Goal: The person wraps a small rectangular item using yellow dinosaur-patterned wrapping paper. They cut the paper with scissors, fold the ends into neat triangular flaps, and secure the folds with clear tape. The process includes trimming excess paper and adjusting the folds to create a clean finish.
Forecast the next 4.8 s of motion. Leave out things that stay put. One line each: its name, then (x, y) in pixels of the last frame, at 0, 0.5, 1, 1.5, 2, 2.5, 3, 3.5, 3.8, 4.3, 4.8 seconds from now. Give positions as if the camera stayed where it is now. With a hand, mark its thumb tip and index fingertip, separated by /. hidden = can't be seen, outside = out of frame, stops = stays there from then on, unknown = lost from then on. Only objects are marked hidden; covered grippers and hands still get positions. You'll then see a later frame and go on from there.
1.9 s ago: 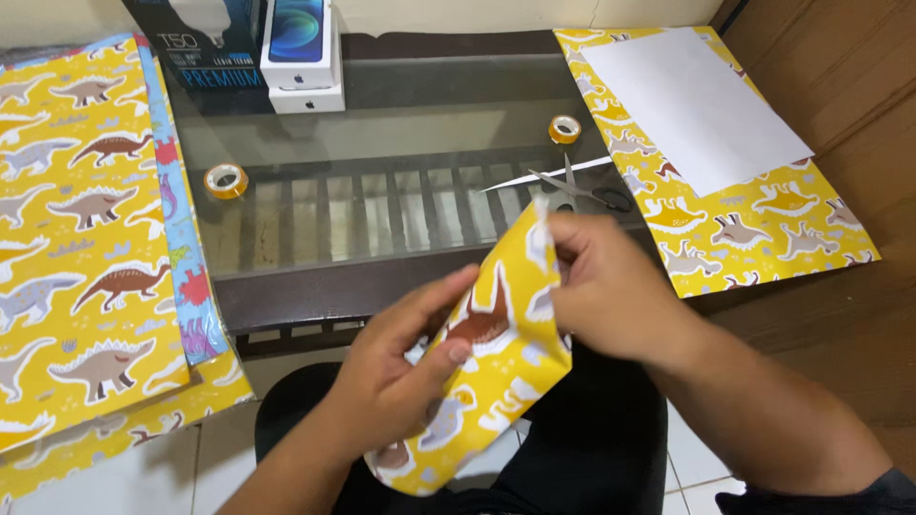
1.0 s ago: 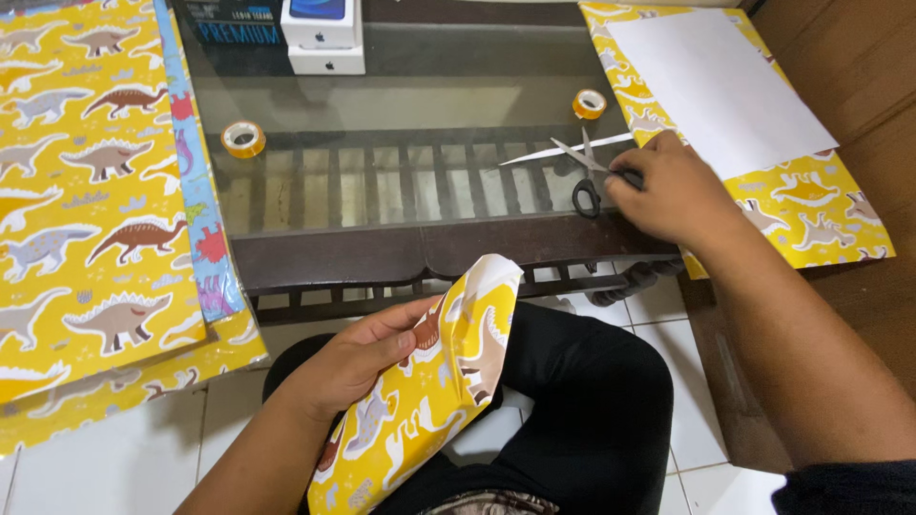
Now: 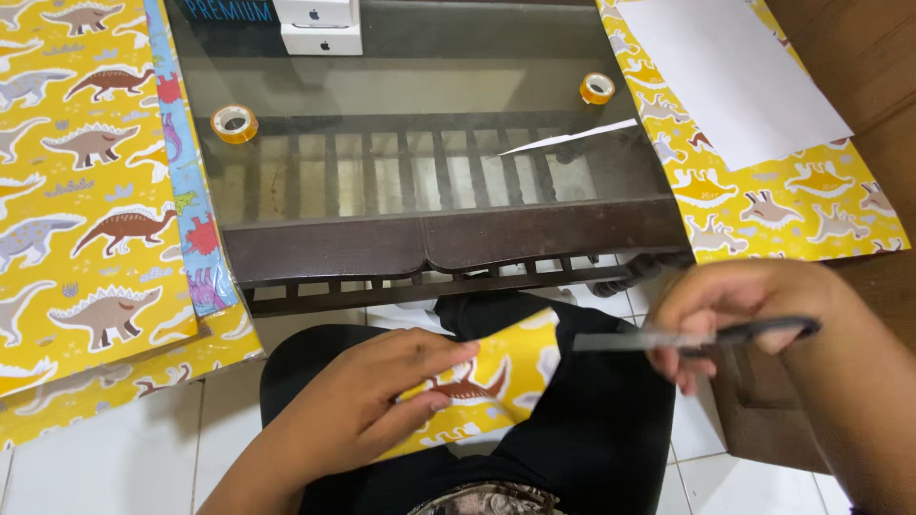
item wrapped in yellow dinosaur paper: (458, 393) (461, 394) (468, 397) (469, 399) (470, 399) (463, 386) (459, 329) (497, 330) (508, 353) (515, 359) (514, 360)
black-handled scissors: (701, 339) (639, 362) (633, 372) (627, 377) (620, 384) (607, 144) (566, 144) stops
left hand: (442, 405)/(472, 347) (464, 423)/(502, 380) (467, 427)/(500, 380) (477, 434)/(504, 383) (480, 434)/(508, 385) (439, 364)/(457, 313) (420, 326)/(414, 272) (474, 339)/(465, 288) (493, 359)/(496, 305) (489, 369)/(501, 314) (496, 344)/(487, 309)
right hand: (780, 333)/(673, 356) (682, 376)/(633, 385) (675, 394)/(636, 391) (675, 399)/(634, 398) (671, 383)/(627, 398) (622, 184)/(637, 155) (568, 224)/(560, 168) (538, 346)/(556, 304) (542, 359)/(543, 314) (538, 363)/(539, 323) (529, 357)/(530, 321)

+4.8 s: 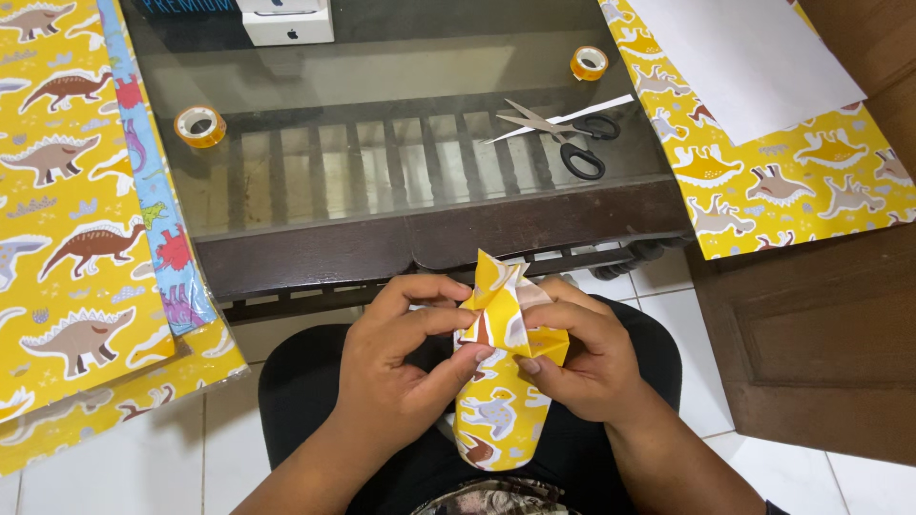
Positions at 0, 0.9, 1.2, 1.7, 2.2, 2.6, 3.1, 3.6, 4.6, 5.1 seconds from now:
item wrapped in yellow dinosaur paper: (504, 369) (508, 366) (498, 361) (483, 366) (482, 363) (485, 373) (470, 393) (469, 391) (474, 369) (478, 366)
left hand: (483, 354)/(471, 318) (481, 355)/(486, 325) (477, 334)/(477, 312) (479, 346)/(482, 322) (476, 344)/(479, 320) (481, 348)/(484, 327) (484, 347)/(488, 337) (478, 343)/(482, 328) (472, 336)/(468, 320) (476, 341)/(469, 322)
right hand: (522, 362)/(521, 325) (530, 370)/(534, 330) (525, 365)/(544, 318) (541, 324)/(540, 289) (543, 330)/(538, 301) (535, 355)/(538, 319) (547, 352)/(535, 327) (536, 328)/(526, 309) (512, 359)/(507, 315) (526, 347)/(517, 312)

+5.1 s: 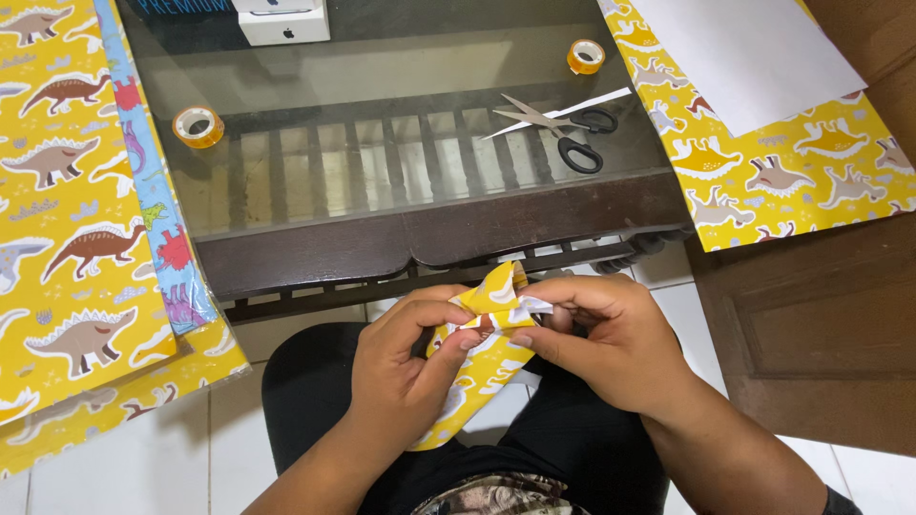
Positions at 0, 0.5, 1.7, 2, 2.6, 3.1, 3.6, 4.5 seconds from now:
item wrapped in yellow dinosaur paper: (477, 360) (480, 380) (490, 309) (473, 314) (491, 311) (449, 358) (435, 349) (448, 353)
black-handled scissors: (552, 123) (552, 123) (552, 123) (552, 123) (552, 123) (549, 126) (677, 205) (662, 324)
left hand: (475, 335)/(467, 317) (479, 348)/(476, 332) (449, 315)/(425, 298) (427, 305)/(404, 306) (481, 358)/(473, 323) (437, 396)/(432, 338) (427, 384)/(424, 320) (446, 391)/(446, 328)
right hand: (524, 341)/(515, 307) (547, 325)/(542, 316) (518, 354)/(558, 318) (501, 366)/(548, 325) (526, 341)/(530, 285) (571, 155)/(570, 120) (750, 275)/(652, 222) (745, 340)/(669, 323)

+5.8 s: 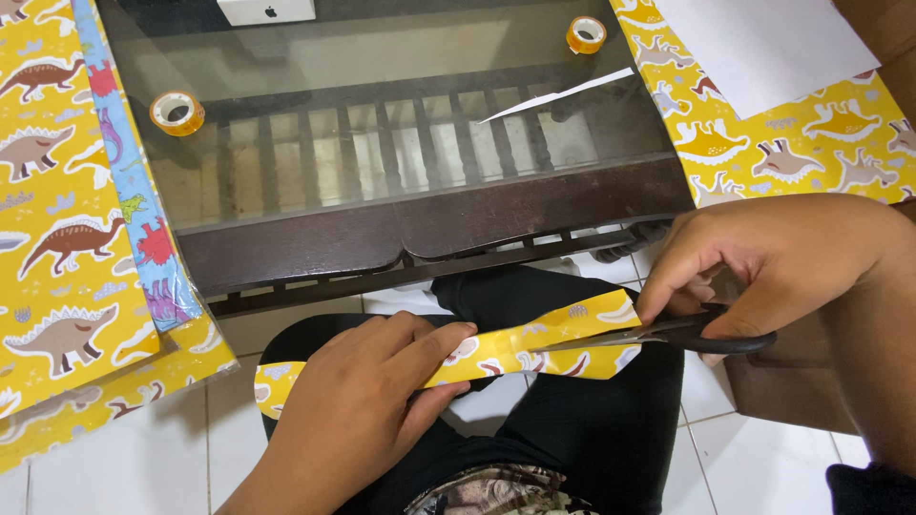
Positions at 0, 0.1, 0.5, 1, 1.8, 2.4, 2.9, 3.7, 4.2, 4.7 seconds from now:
item wrapped in yellow dinosaur paper: (458, 355) (459, 357) (459, 358) (459, 363) (463, 365) (459, 361) (463, 364) (476, 356) (487, 350) (490, 334)
black-handled scissors: (647, 333) (645, 338) (642, 339) (674, 330) (662, 329) (648, 338) (648, 341) (590, 156) (553, 115) (553, 115)
left hand: (455, 392)/(463, 329) (455, 394)/(463, 331) (455, 395)/(462, 333) (456, 399)/(464, 334) (459, 400)/(472, 337) (455, 395)/(465, 335) (459, 396)/(472, 337) (433, 397)/(452, 334) (449, 385)/(466, 327) (470, 365)/(478, 316)
right hand: (707, 355)/(645, 335) (708, 358)/(651, 338) (701, 354)/(648, 334) (756, 331)/(685, 324) (717, 341)/(653, 328) (703, 353)/(653, 341) (697, 351)/(650, 337) (606, 194)/(612, 151) (583, 147)/(587, 137) (544, 339)/(533, 308)

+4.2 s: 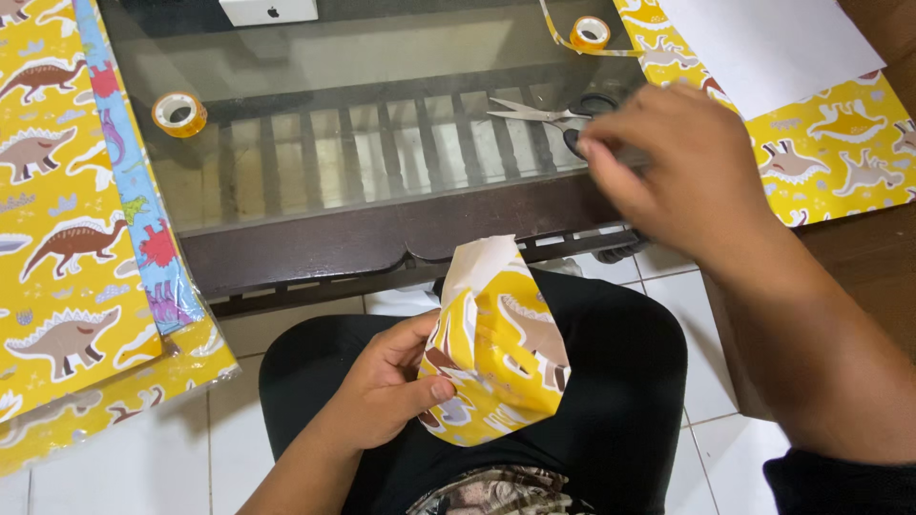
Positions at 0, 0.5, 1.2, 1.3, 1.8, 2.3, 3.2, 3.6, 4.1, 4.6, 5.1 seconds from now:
item wrapped in yellow dinosaur paper: (490, 352) (493, 336) (466, 322) (465, 329) (497, 298) (489, 302) (512, 311) (507, 311) (492, 328) (494, 358) (491, 365)
small curved white paper scrap: hidden hidden (543, 154) (568, 161) stops
left hand: (451, 387)/(469, 328) (472, 367)/(481, 318) (427, 338)/(449, 292) (427, 333)/(452, 286) (469, 324)/(429, 273) (464, 331)/(468, 297) (472, 345)/(474, 325) (476, 347)/(480, 325) (473, 326)/(473, 309) (483, 344)/(486, 326) (486, 347)/(488, 329)
right hand: (588, 148)/(592, 138) (548, 342)/(537, 311) (561, 148)/(573, 138) (551, 183)/(546, 174) (519, 320)/(566, 220) (519, 346)/(550, 282) (532, 351)/(572, 295) (529, 349)/(561, 296) (551, 307)/(539, 290) (542, 323)/(535, 313) (538, 343)/(529, 321)

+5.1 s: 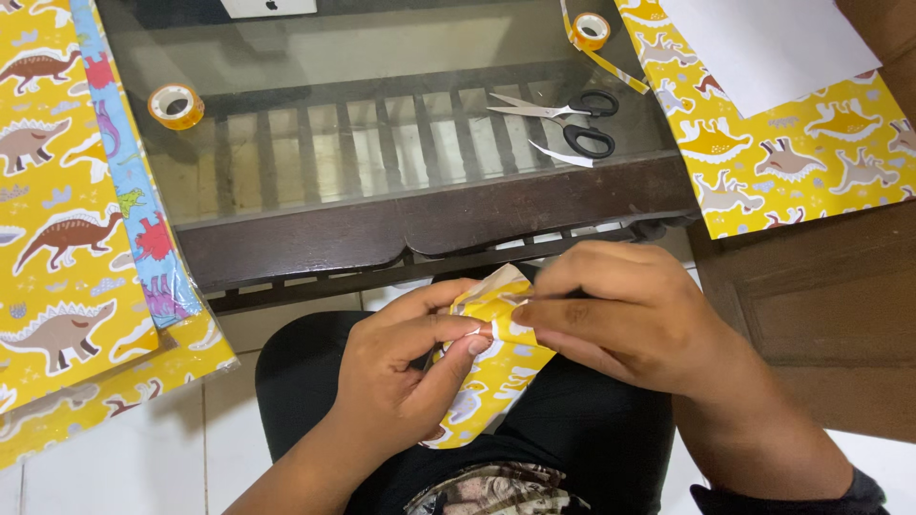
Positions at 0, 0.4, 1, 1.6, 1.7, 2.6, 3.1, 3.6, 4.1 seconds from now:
left hand: (481, 342)/(484, 325) (480, 342)/(482, 328) (475, 341)/(477, 327) (477, 335)/(477, 319) (481, 338)/(478, 322) (459, 319)/(458, 307) (457, 321)/(454, 308) (463, 311)/(463, 298) (476, 310)/(472, 300)
right hand: (534, 338)/(524, 315) (535, 330)/(532, 313) (536, 321)/(524, 303) (524, 329)/(513, 308) (523, 325)/(514, 311) (523, 326)/(528, 281) (526, 334)/(518, 305) (521, 315)/(512, 307) (512, 313)/(499, 308)

